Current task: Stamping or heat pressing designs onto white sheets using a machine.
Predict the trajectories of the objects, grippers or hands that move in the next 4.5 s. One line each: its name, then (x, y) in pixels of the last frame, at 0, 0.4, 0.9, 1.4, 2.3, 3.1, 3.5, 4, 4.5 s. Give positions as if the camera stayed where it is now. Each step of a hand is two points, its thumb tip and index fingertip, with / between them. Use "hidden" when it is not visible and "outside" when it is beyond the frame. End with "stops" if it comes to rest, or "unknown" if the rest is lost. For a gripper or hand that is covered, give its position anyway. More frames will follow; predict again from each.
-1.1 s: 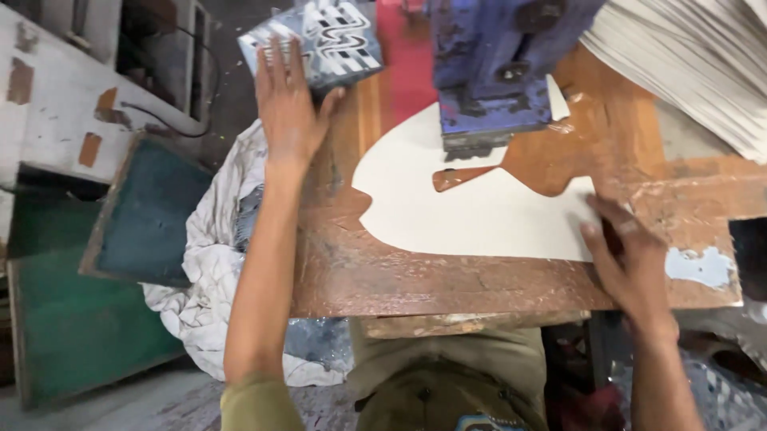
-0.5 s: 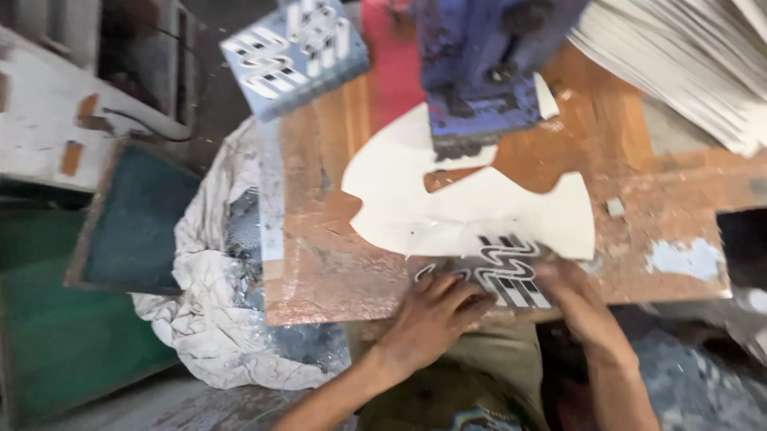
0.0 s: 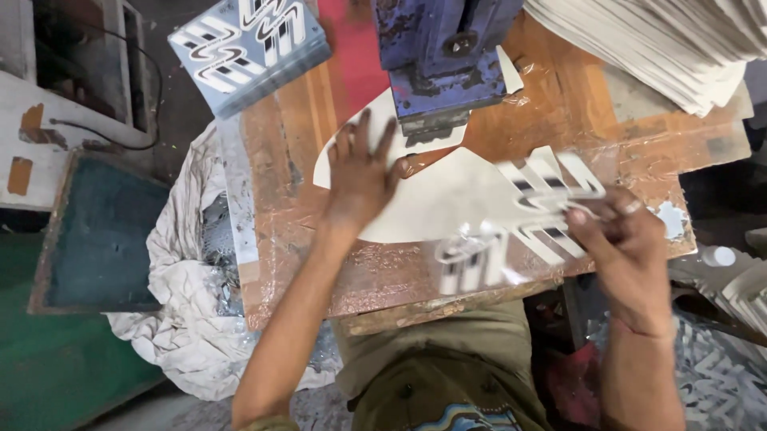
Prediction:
clear transfer film with black-and-white logos: (515, 225) (433, 169) (478, 110) (485, 106) (511, 91) stops
clear transfer film with black-and-white logos: (242, 38) (242, 38) (242, 38) (242, 38) (242, 38) (254, 28) (352, 111) (591, 166) (595, 153)
left hand: (403, 162)/(391, 121) (408, 183)/(403, 140) (407, 174)/(396, 137) (410, 172)/(395, 136) (398, 181)/(381, 134) (296, 68)/(246, 28) (339, 189)/(341, 181) (373, 237)/(374, 229) (348, 230)/(343, 222)
right hand: (576, 214)/(576, 202) (493, 172)/(481, 148) (514, 104)/(513, 81) (515, 105)/(515, 80) (523, 110)/(528, 83) (568, 206)/(571, 203) (571, 212)/(571, 205) (632, 187)/(640, 166) (614, 182)/(613, 160)

